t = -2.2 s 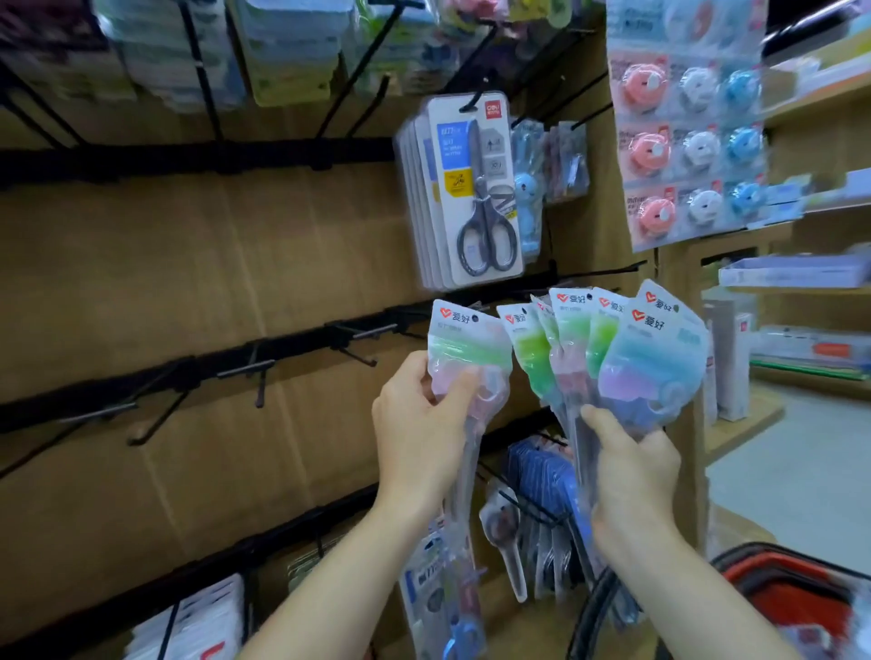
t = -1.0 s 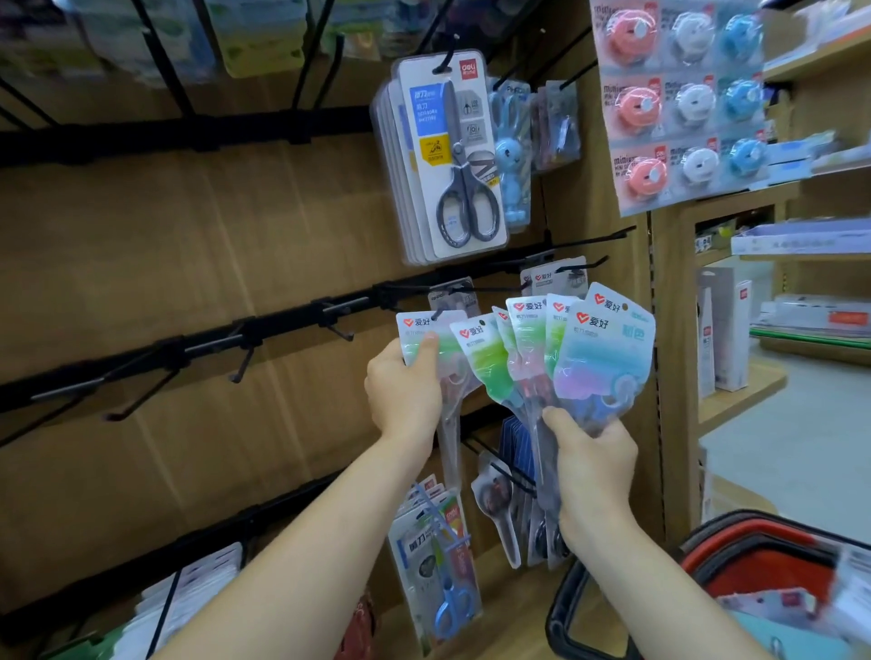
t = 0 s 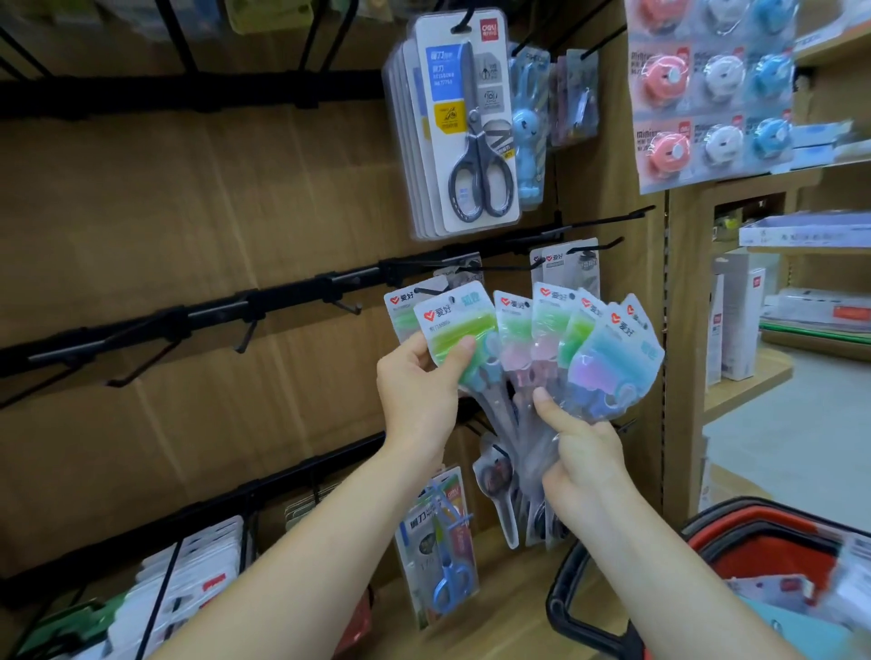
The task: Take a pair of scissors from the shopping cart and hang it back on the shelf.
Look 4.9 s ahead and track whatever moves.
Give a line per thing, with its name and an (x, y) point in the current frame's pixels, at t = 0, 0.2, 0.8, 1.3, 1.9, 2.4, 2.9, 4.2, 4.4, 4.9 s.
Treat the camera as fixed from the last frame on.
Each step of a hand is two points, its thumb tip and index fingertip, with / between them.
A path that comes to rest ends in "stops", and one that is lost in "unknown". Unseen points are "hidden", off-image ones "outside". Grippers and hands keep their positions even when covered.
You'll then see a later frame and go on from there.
green scissors in green pack: (468, 343) (458, 337) (459, 336) (431, 324) (402, 310) stops
pink scissors in green-pink pack: (516, 346) (532, 344) (513, 344) (495, 346) (465, 339) (458, 335) (435, 298) stops
scissors in blue-purple pack: (614, 367) (623, 368) (613, 359) (600, 356) (591, 348) (596, 346) (543, 368) (472, 380) (441, 371) (425, 355)
green scissors in green pack: hidden hidden hidden hidden hidden hidden (520, 305) (403, 396) (391, 392) (365, 398)
green scissors in green pack: (578, 333) (594, 335) (580, 332) (565, 329) (545, 329) (552, 326) (494, 351) (373, 399) (364, 395) (337, 399)
pink scissors in green-pink pack: (548, 333) (564, 334) (550, 331) (535, 328) (516, 331) (523, 325) (465, 353) (339, 390) (328, 388) (304, 395)
left hand: (469, 340)/(468, 324) (444, 318)/(445, 301) (437, 299)/(447, 308) (423, 326)/(388, 328) (442, 294)/(449, 292) (436, 286)/(440, 290) (502, 388)/(472, 367) (401, 392)/(387, 380) (391, 386)/(374, 376) (365, 387)/(345, 379)
right hand: (529, 392)/(543, 379) (542, 386)/(558, 377) (536, 390)/(547, 364) (523, 392)/(534, 365) (516, 394)/(528, 376) (529, 382)/(532, 372) (499, 425)/(490, 416) (495, 380)/(492, 357) (483, 350)/(477, 345) (473, 307)/(465, 314)

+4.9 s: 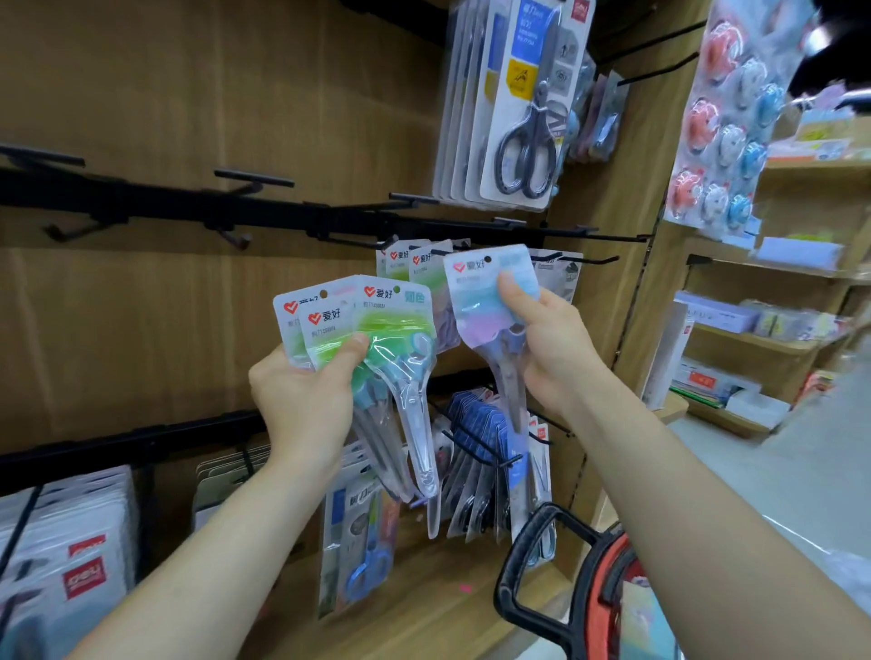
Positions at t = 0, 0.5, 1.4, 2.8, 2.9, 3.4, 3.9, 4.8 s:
scissors in blue-purple pack: (490, 303) (466, 302) (402, 288) (402, 288) (402, 288) (402, 288) (402, 288) hidden
green scissors in green pack: (400, 337) (391, 333) (468, 317) (446, 271) (446, 271) (446, 271) hidden hidden
green scissors in green pack: (331, 340) (328, 334) (388, 359) (421, 342) (439, 337) (482, 296) (457, 297) (392, 278)
pink scissors in green-pink pack: (291, 327) (282, 322) (322, 333) (346, 323) (362, 329) (374, 333) (345, 338) (340, 342)
left hand: (364, 334)/(348, 320) (361, 329)/(344, 313) (391, 339)/(379, 328) (398, 317)/(395, 309) (373, 317)/(379, 304) (362, 325)/(362, 313) (334, 331)/(331, 320) (333, 341)/(332, 332)
right hand: (499, 278)/(484, 285) (467, 274)/(470, 279) (490, 309)/(479, 307) (441, 337)/(436, 336) (461, 328)/(457, 328) (500, 280)/(495, 279) (479, 286)/(500, 280) (389, 301)/(373, 311)

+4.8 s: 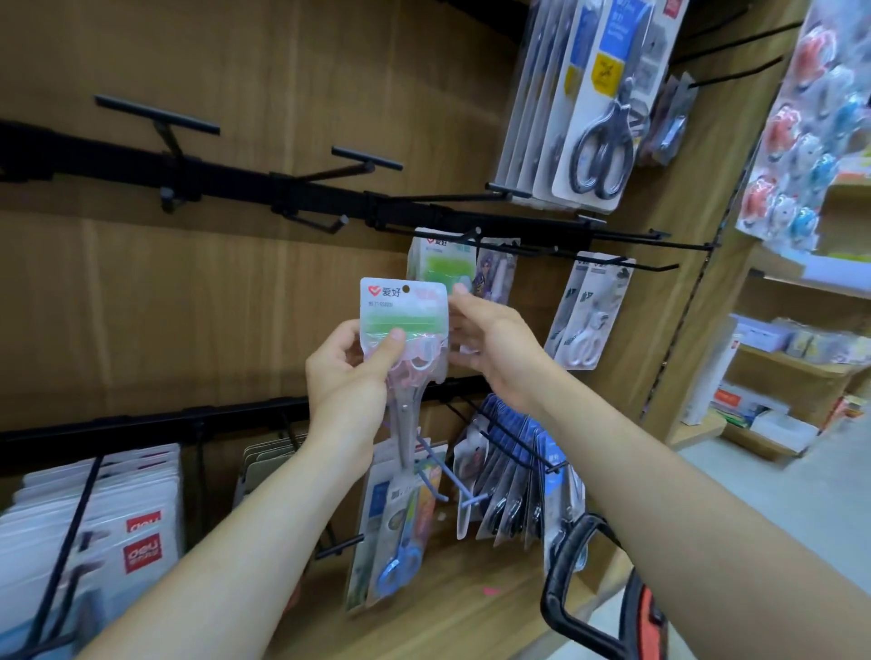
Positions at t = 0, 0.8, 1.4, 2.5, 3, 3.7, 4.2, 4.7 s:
pink scissors in green-pink pack: (407, 333) (543, 300) (518, 294) (449, 273) stops
blue scissors on blue card: hidden hidden hidden outside outside outside outside (685, 525)
left hand: (396, 332)/(396, 323) (487, 520)/(485, 500) (489, 505)/(486, 505) (540, 490)/(534, 481) outside outside outside/(782, 644) (686, 558)/(671, 515)
right hand: (450, 295)/(430, 304) (569, 276)/(556, 274) (540, 279)/(533, 284) (640, 491)/(627, 480) outside outside outside outside

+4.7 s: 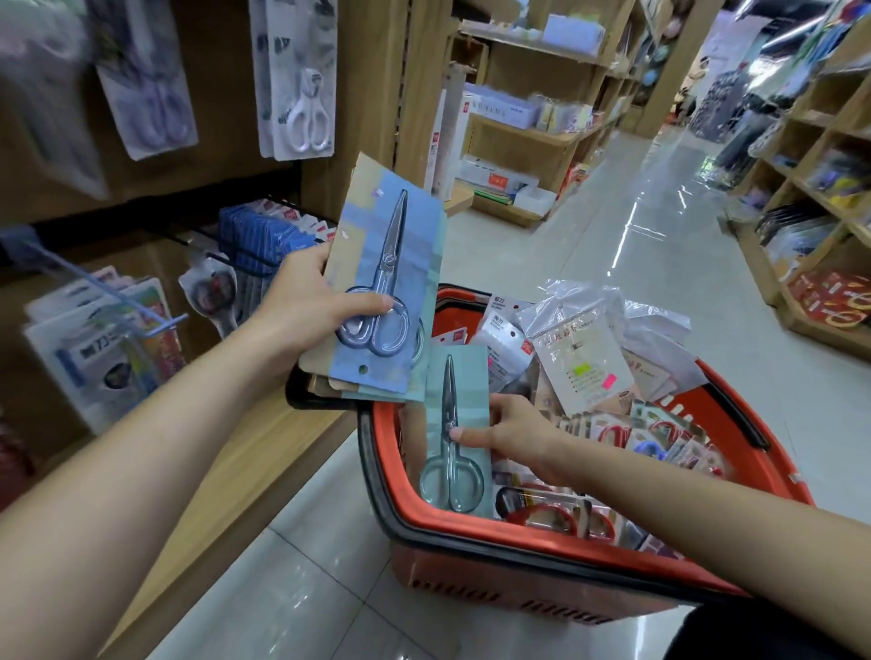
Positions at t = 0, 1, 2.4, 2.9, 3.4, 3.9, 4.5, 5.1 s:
blue scissors on blue card: (381, 279) (373, 291) (211, 175) outside outside outside outside (46, 99)
teal scissors on teal card: (452, 433) (472, 320) (293, 198) (55, 231) (130, 169) (170, 138) (67, 110) (149, 190)
left hand: (392, 307)/(380, 275) (380, 308)/(365, 272) outside outside outside outside outside outside
right hand: (453, 439)/(452, 418) (482, 295)/(448, 300) (288, 196)/(276, 176) (58, 216)/(34, 191) (123, 174)/(110, 143) (171, 144)/(146, 108) (78, 115)/(55, 72) (169, 164)/(129, 155)

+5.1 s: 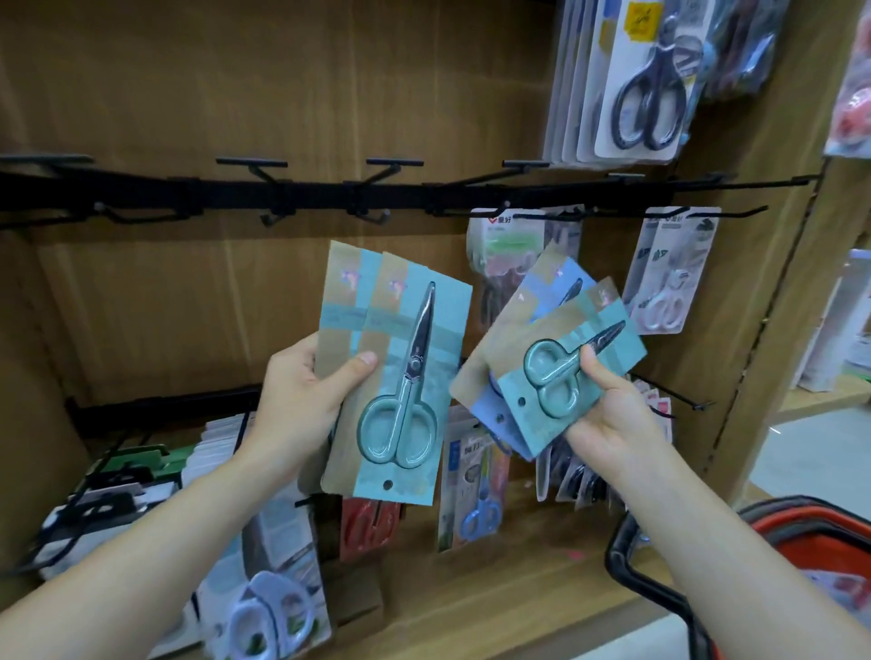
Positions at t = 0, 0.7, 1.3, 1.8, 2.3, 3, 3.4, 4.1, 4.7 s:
blue scissors on blue card: (533, 310) (499, 296) (480, 333) (432, 343) (426, 330) (368, 373) (362, 362) (382, 374) (361, 451)
teal scissors on teal card: (569, 365) (532, 358) (544, 397) (571, 282) (541, 291) (431, 284) stops
teal scissors on teal card: (406, 378) (466, 477) (446, 473) (436, 427) (428, 428) (347, 473) (357, 473) (472, 474) (518, 474)
teal scissors on teal card: (346, 306) (419, 335) (395, 357) (357, 339) (344, 325) (284, 357) (272, 347) hidden hidden
left hand: (369, 352)/(373, 338) (467, 396)/(457, 372) (431, 393)/(431, 385) (409, 362)/(400, 355) (402, 356)/(392, 345) (332, 394)/(327, 384) (332, 390)/(320, 376) (356, 387)/(323, 401) (413, 478)/(374, 426)
right hand: (576, 345)/(552, 337) (541, 336)/(532, 334) (610, 385)/(589, 379) (610, 354)/(600, 333) (575, 360)/(574, 350) (458, 363)/(453, 398) (376, 407)/(379, 395) (451, 429)/(425, 376) (472, 463)/(467, 415)

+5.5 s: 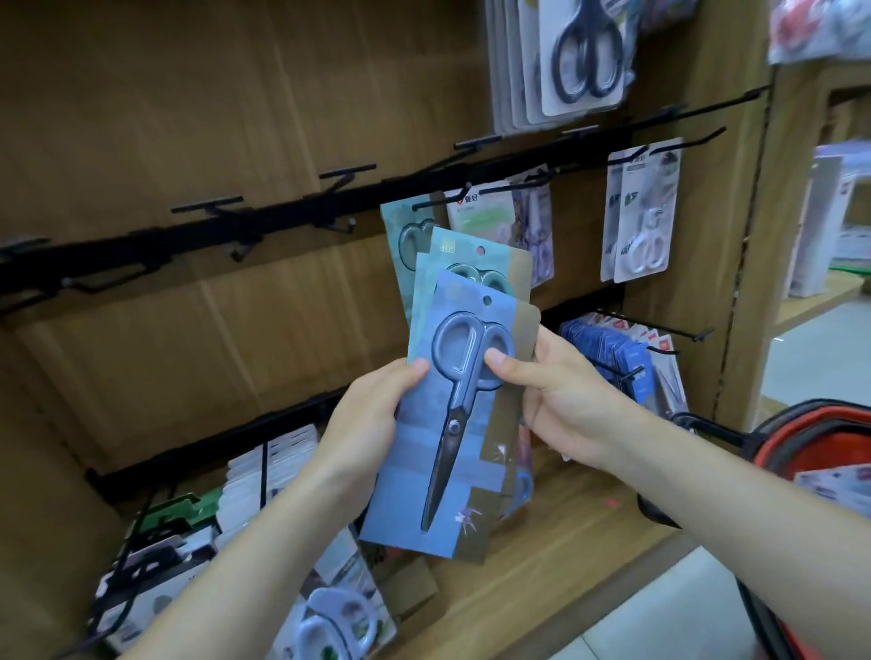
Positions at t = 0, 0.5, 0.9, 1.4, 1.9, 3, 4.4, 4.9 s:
blue scissors on blue card: (456, 415) (501, 386) (564, 376) (550, 360) (524, 364) (524, 348) (471, 284) (437, 278)
teal scissors on teal card: (476, 265) (464, 278) (532, 287) (510, 269) (472, 284) (415, 250) stops
teal scissors on teal card: hidden (409, 332) (453, 331) (453, 304) (436, 233) hidden hidden hidden
left hand: (424, 363)/(452, 378) (422, 342)/(436, 349) (435, 324)/(446, 324) (446, 292)/(455, 294) (477, 295)/(468, 281) (476, 284)/(459, 265) (448, 317)/(438, 308) (414, 325)/(403, 307)
right hand: (486, 356)/(473, 322) (526, 335)/(507, 302) (591, 325)/(573, 293) (582, 313)/(561, 276) (554, 314)/(531, 289) (542, 287)/(534, 270) (498, 353)/(488, 272) (427, 332)/(414, 267)

